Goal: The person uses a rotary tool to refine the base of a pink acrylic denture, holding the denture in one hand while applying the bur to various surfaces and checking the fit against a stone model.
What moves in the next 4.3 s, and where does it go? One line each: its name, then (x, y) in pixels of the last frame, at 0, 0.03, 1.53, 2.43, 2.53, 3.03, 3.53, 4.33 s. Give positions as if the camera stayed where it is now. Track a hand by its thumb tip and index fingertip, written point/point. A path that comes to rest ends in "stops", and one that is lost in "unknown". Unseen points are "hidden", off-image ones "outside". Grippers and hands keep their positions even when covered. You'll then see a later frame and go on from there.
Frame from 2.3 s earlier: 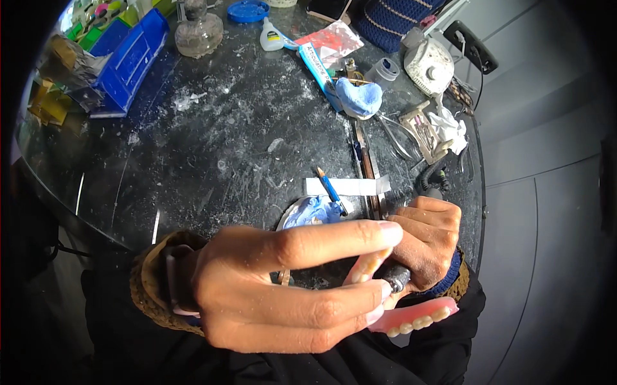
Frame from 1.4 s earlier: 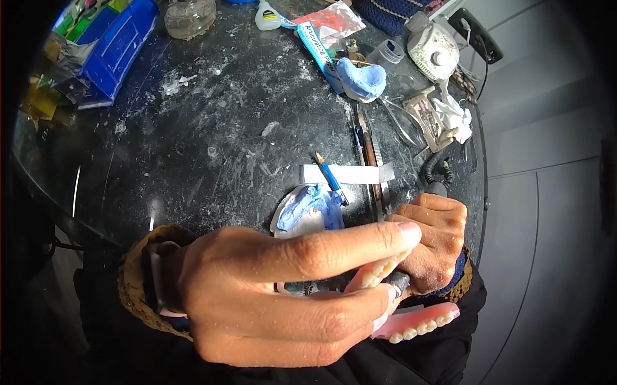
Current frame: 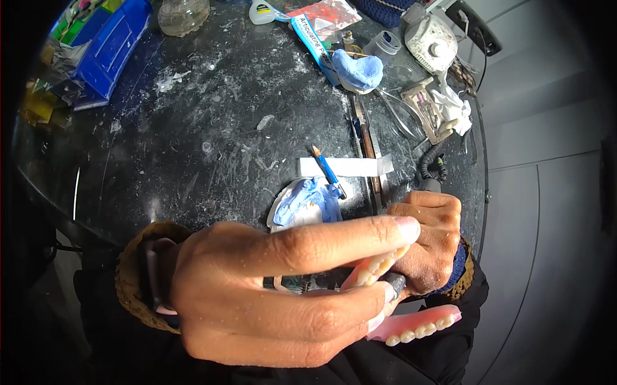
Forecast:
pink acrylic denture: (400, 324) (400, 325) (363, 216) (353, 204) (353, 206) (396, 286) (399, 300) (398, 322)
rotary handpiece with bur: (394, 283) (394, 283) (444, 258) (391, 239) (391, 245) (387, 265) (384, 279) (379, 291)
left hand: (344, 276)/(368, 300) (343, 276)/(368, 301) (344, 269)/(345, 247) (333, 264)/(330, 248) (333, 268)/(330, 252) (340, 270)/(323, 302) (343, 288)/(329, 310) (366, 309)/(349, 319)
right hand: (344, 301)/(386, 248) (344, 300)/(385, 247) (363, 278)/(417, 230) (338, 278)/(386, 230) (340, 277)/(389, 230) (340, 303)/(383, 241) (341, 293)/(375, 251) (354, 308)/(377, 255)

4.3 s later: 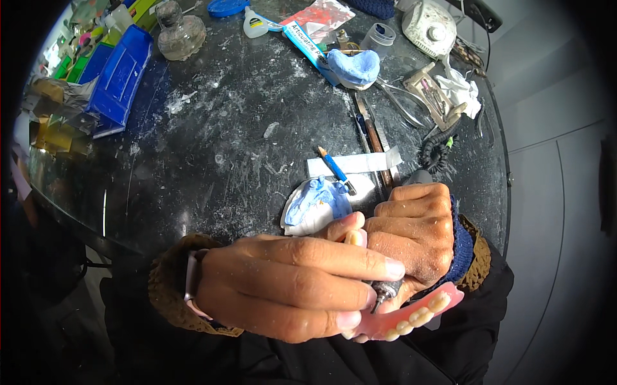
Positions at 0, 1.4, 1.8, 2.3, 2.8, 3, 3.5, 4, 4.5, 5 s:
pink acrylic denture: (403, 318) (404, 340) (409, 340) (408, 335) (385, 249) (361, 227) (327, 192) (320, 193) (336, 195) (353, 223)
rotary handpiece with bur: (388, 286) (392, 306) (394, 309) (392, 302) (438, 231) (452, 248) (420, 255) (384, 230) (429, 237) (441, 246)
left hand: (374, 305)/(347, 313) (366, 294)/(354, 320) (362, 300)/(349, 321) (371, 318)/(350, 324) (351, 308)/(331, 303) (352, 294)/(326, 284) (335, 247)/(320, 247) (327, 256)/(319, 254) (339, 261)/(318, 246) (341, 255)/(330, 227)
right hand: (362, 303)/(385, 249) (357, 320)/(385, 253) (356, 322)/(384, 252) (354, 322)/(384, 253) (379, 289)/(423, 217) (379, 272)/(393, 248) (347, 276)/(394, 227) (331, 265)/(385, 218) (352, 254)/(384, 205) (382, 245)/(371, 237)

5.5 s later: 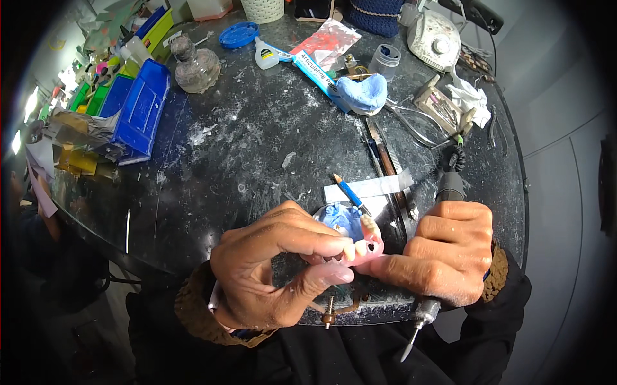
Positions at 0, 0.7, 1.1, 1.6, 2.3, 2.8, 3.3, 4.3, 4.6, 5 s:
pink acrylic denture: (362, 248) (383, 251) (388, 223) (407, 277) (414, 289) (420, 288) (390, 297) (359, 307) (375, 306) (393, 309)
rotary handpiece with bur: (439, 265) (447, 278) (455, 260) (398, 279) (400, 283) (406, 282) (436, 261) (485, 218) stops
left hand: (350, 266)/(342, 240) (348, 285)/(353, 251) (348, 282)/(351, 258) (349, 299)/(360, 292) (349, 310)/(360, 300) (358, 314)/(366, 298) (362, 300)/(352, 295) (347, 304)/(338, 308) (350, 284)/(346, 297) (359, 292)/(364, 288)
right hand: (387, 265)/(374, 248) (393, 250)/(371, 211) (383, 273)/(405, 215) (359, 307)/(398, 246) (354, 315)/(388, 253) (361, 317)/(381, 243) (346, 309)/(396, 257) (360, 282)/(419, 265) (357, 287)/(422, 259) (356, 293)/(421, 257)

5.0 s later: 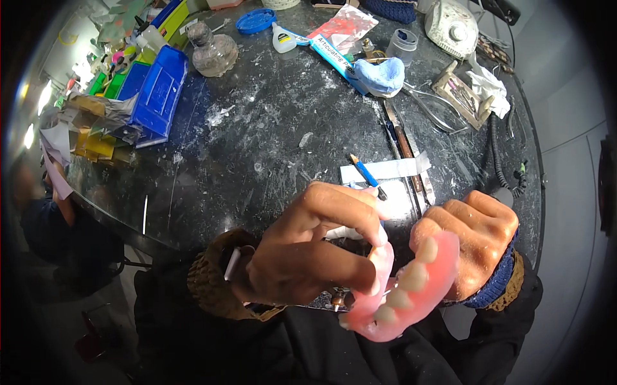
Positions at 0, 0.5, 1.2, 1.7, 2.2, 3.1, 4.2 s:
pink acrylic denture: (405, 294) (430, 241) (443, 245) (451, 234) (444, 249) (393, 194) (382, 224)
rotary handpiece with bur: (501, 199) (421, 254) (432, 259) (433, 263) (433, 267) (468, 263) (470, 276)
left hand: (371, 274)/(376, 269) (360, 263)/(371, 256) (374, 271)/(375, 256) (380, 277)/(379, 259) (378, 278)/(379, 261) (383, 268)/(358, 244) (337, 243)/(338, 226)
right hand: (368, 275)/(435, 241) (371, 276)/(408, 215) (383, 260)/(393, 207) (383, 262)/(391, 208) (390, 257)/(394, 214) (389, 250)/(412, 225) (393, 269)/(403, 258)

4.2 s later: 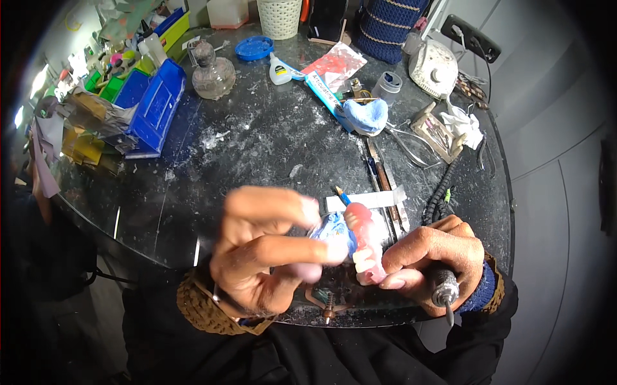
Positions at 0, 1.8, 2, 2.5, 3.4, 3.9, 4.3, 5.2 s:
pink acrylic denture: (366, 245) (341, 269) (377, 298) (382, 307) (382, 308) (379, 316) (384, 308) (379, 226)
rotary handpiece with bur: (443, 284) (442, 246) (406, 261) (403, 268) (401, 274) (405, 277) (405, 275) (440, 235)
left hand: (330, 261)/(335, 246) (335, 246)/(339, 213) (358, 299)/(363, 256) (356, 304)/(367, 279) (359, 305)/(369, 282) (367, 314)/(380, 284) (363, 304)/(369, 284) (298, 267)/(332, 179)
right hand: (377, 282)/(385, 273) (371, 300)/(415, 235) (361, 294)/(407, 246) (360, 290)/(403, 249) (366, 288)/(401, 254) (370, 287)/(400, 254) (367, 291)/(401, 252) (397, 217)/(405, 204)

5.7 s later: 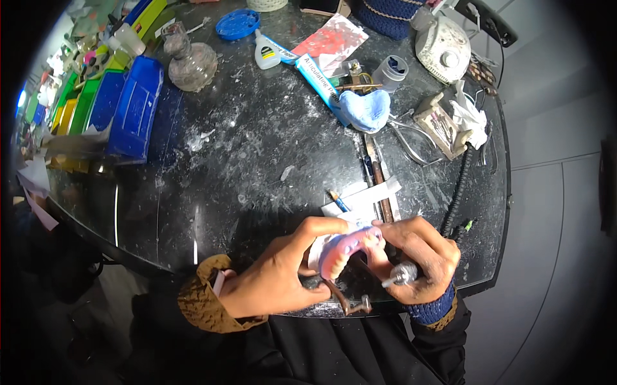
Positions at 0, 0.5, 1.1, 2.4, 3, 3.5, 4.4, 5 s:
pink acrylic denture: (355, 248) (412, 261) (398, 248) (391, 265) (389, 269) (390, 268) (395, 273) (387, 268)
rotary handpiece with bur: (405, 272) (479, 267) (452, 239) (459, 256) (457, 259) (457, 256) (456, 256) (460, 262)
blue and white stone model on metal hinge: (328, 245) (424, 214) (397, 204) (410, 221) (406, 221) (405, 218) (405, 211) (404, 211)
left hand: (336, 290)/(345, 223) (403, 290)/(410, 219) (400, 266)/(396, 208) (401, 275)/(392, 218) (400, 278)/(391, 220) (396, 280)/(390, 221) (388, 291)/(373, 225) (372, 290)/(360, 211)
right hand: (371, 251)/(379, 224) (414, 258)/(439, 215) (408, 301)/(406, 205) (400, 291)/(407, 215) (398, 295)/(403, 218) (401, 293)/(403, 218) (404, 286)/(409, 207) (397, 297)/(407, 215)

